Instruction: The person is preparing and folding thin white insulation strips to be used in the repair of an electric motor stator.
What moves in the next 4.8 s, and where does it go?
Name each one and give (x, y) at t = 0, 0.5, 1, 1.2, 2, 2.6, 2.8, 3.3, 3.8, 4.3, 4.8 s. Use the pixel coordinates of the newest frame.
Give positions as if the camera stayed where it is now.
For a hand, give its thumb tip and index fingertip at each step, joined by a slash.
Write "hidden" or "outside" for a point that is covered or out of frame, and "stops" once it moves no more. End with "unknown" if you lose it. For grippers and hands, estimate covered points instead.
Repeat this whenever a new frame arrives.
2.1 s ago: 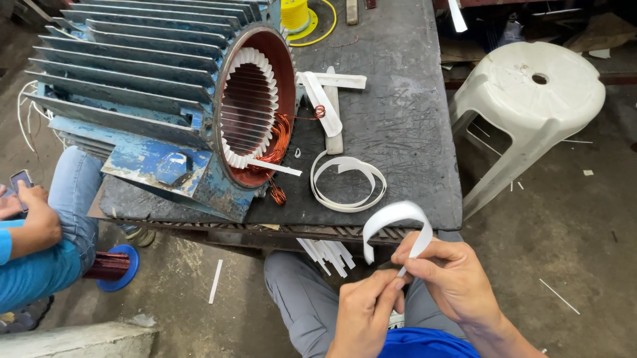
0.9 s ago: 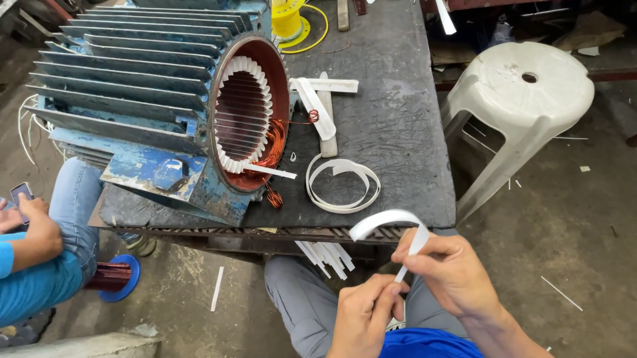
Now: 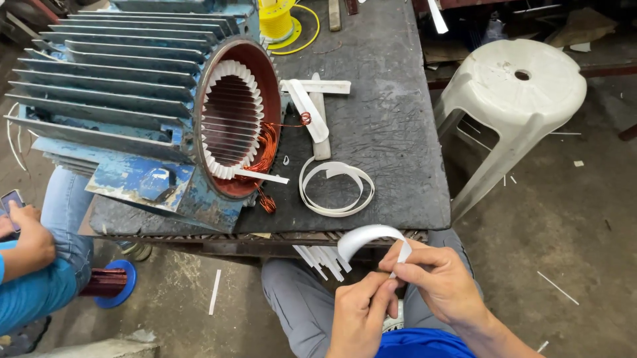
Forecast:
white insulation strip: (402, 244) (414, 249) (401, 255) (401, 261) (404, 272) (407, 267) (409, 276) (395, 266) (402, 269) (318, 284) (345, 251)
left hand: (391, 281)/(401, 296) (391, 303)/(401, 313) (398, 281)/(404, 302) (398, 276)/(414, 281) (399, 289)/(411, 287) (399, 280)/(410, 280) (401, 291)/(413, 293) (391, 278)/(403, 279) (398, 281)/(404, 283) (306, 281)/(320, 274) (303, 279)/(305, 275)
right hand: (396, 267)/(385, 266) (404, 260)/(395, 261) (393, 267)/(393, 275) (399, 272)/(387, 267) (414, 258)/(401, 258) (409, 260)/(404, 266) (416, 258)/(413, 263) (398, 274)/(395, 265) (411, 255)/(405, 258) (367, 334)/(347, 297) (358, 265)/(363, 281)

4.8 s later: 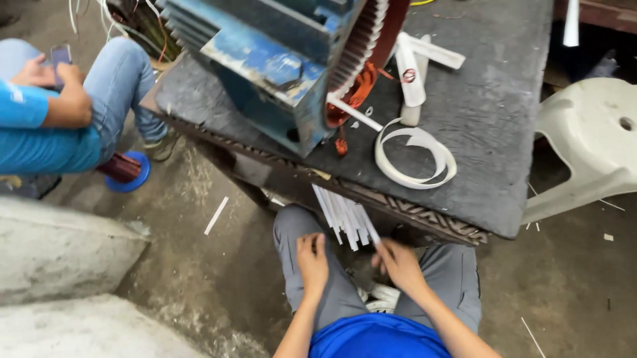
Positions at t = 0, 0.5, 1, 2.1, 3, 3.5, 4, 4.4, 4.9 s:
white insulation strip: (414, 156) (414, 156) (417, 159) (410, 289) (390, 236) (362, 255) (362, 268) (374, 265) (375, 271)
left hand: (320, 236)/(321, 233) (326, 239)/(328, 238) (327, 243)/(329, 241) (412, 242)/(419, 232) (421, 242)/(435, 255) (440, 265)/(445, 254) (457, 284)/(452, 268) (457, 275)/(460, 273) (448, 260)/(456, 262)
right hand: (378, 244)/(376, 260) (362, 242)/(366, 239) (431, 188)/(429, 185) (423, 300)/(421, 301) (432, 287)/(420, 274) (439, 270)/(441, 253) (481, 257)/(457, 240) (487, 267)/(466, 256) (443, 263)/(440, 244)

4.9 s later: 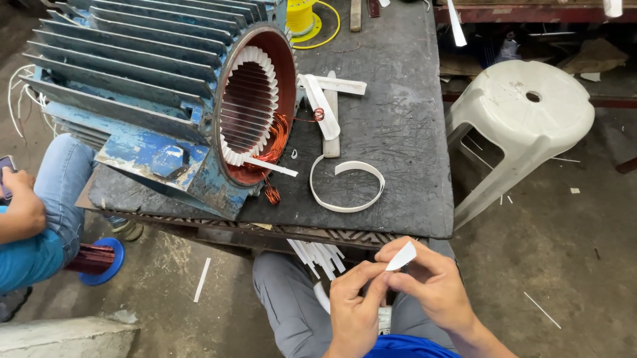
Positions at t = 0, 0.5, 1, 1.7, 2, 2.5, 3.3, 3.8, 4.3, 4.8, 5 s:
white insulation strip: (328, 303) (396, 257) (403, 261) (398, 268) (389, 285) (364, 281) (388, 294) (392, 240) (369, 212) (396, 218) (408, 208)
left hand: (390, 273)/(399, 272) (391, 275)/(397, 281) (389, 276)/(396, 284) (384, 283)/(389, 291) (386, 294)/(393, 297) (361, 289)/(370, 294) (382, 295)/(388, 299) (422, 305)/(430, 301) (404, 260)/(414, 261) (410, 269)/(415, 284) (411, 275)/(410, 297)
right hand: (389, 276)/(384, 258) (393, 267)/(389, 272) (396, 269)/(388, 266) (387, 276)/(379, 278) (397, 271)/(387, 273) (531, 234)/(524, 239) (476, 232)/(473, 249) (449, 272)/(437, 283) (406, 274)/(400, 279) (414, 266)/(406, 265) (420, 263)/(410, 267)

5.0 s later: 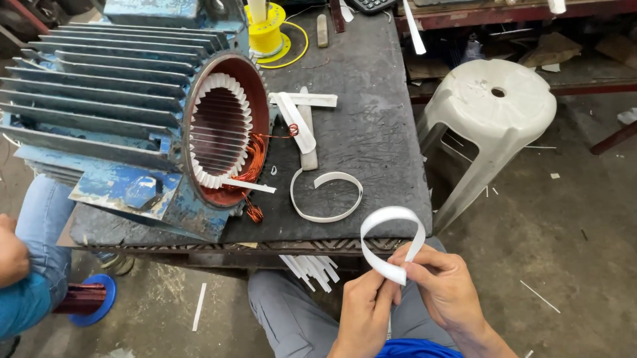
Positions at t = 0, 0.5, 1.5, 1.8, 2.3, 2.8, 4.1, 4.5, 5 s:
white insulation strip: (386, 213) (412, 194) (397, 217) (406, 219) (397, 233) (405, 245) (399, 255) (405, 254) (397, 272)
left hand: (395, 278)/(397, 300) (392, 297)/(401, 306) (392, 277)/(392, 306) (396, 285)/(404, 304) (386, 294)/(394, 289) (389, 272)/(397, 290) (392, 272)/(398, 295) (399, 278)/(405, 294) (393, 289)/(402, 298)
right hand: (404, 265)/(395, 270) (411, 258)/(404, 259) (393, 266)/(384, 276) (399, 257)/(388, 263) (395, 253)/(387, 254) (390, 260)/(377, 264) (391, 267)/(383, 267) (400, 265)/(389, 265) (404, 253)/(394, 253)

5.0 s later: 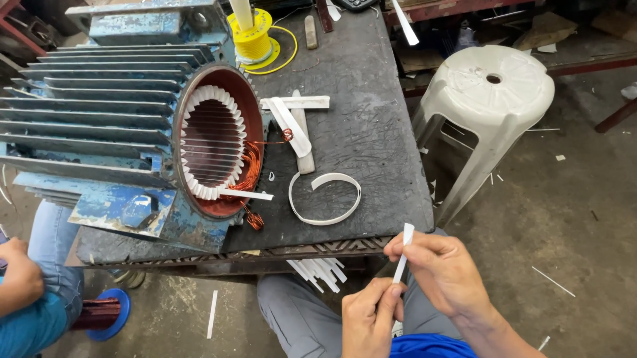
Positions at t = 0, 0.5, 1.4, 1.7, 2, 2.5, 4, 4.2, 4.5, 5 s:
white insulation strip: (400, 268) (338, 314) (324, 261) hidden hidden hidden hidden hidden hidden hidden
white insulation strip: hidden hidden hidden hidden hidden (329, 193) (347, 284) (349, 289) (380, 284) (388, 273)
left hand: (397, 286)/(407, 295) (335, 310)/(348, 306) (291, 300)/(289, 293) (300, 292)/(300, 286) (303, 293)/(301, 286) (321, 295)/(320, 290) (379, 277)/(384, 264) (399, 290)/(389, 261) (402, 289)/(398, 273) (389, 280)/(397, 275)
right hand: (406, 249)/(396, 250) (427, 283)/(416, 284) (316, 259)/(321, 244) (356, 268)/(352, 272) (335, 217)/(340, 219) (340, 214)/(347, 215) (390, 273)/(387, 266) (386, 276)/(385, 266) (401, 275)/(391, 264) (408, 286)/(385, 258)

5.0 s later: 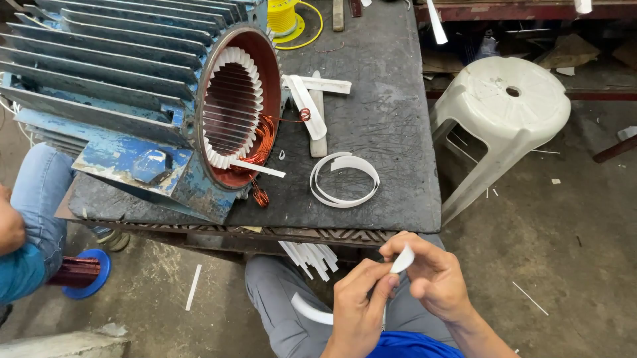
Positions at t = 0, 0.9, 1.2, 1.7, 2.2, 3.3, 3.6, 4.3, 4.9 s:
white insulation strip: (394, 268) (409, 257) (401, 275) (382, 284) (397, 283) (381, 237) (371, 230) (384, 239) (418, 239)
left hand: (395, 275)/(403, 272) (399, 278)/(405, 278) (397, 286)/(401, 286) (381, 292)/(385, 293) (388, 293)/(391, 292) (415, 310)/(419, 300) (426, 269)/(428, 258) (419, 270)/(419, 287) (415, 278)/(420, 284)
right hand: (415, 284)/(393, 254) (407, 264)/(404, 267) (408, 258)/(404, 261) (508, 227)/(497, 228) (385, 292)/(385, 287) (428, 277)/(433, 287) (414, 269)/(412, 275) (431, 276)/(423, 257) (419, 269)/(415, 277)

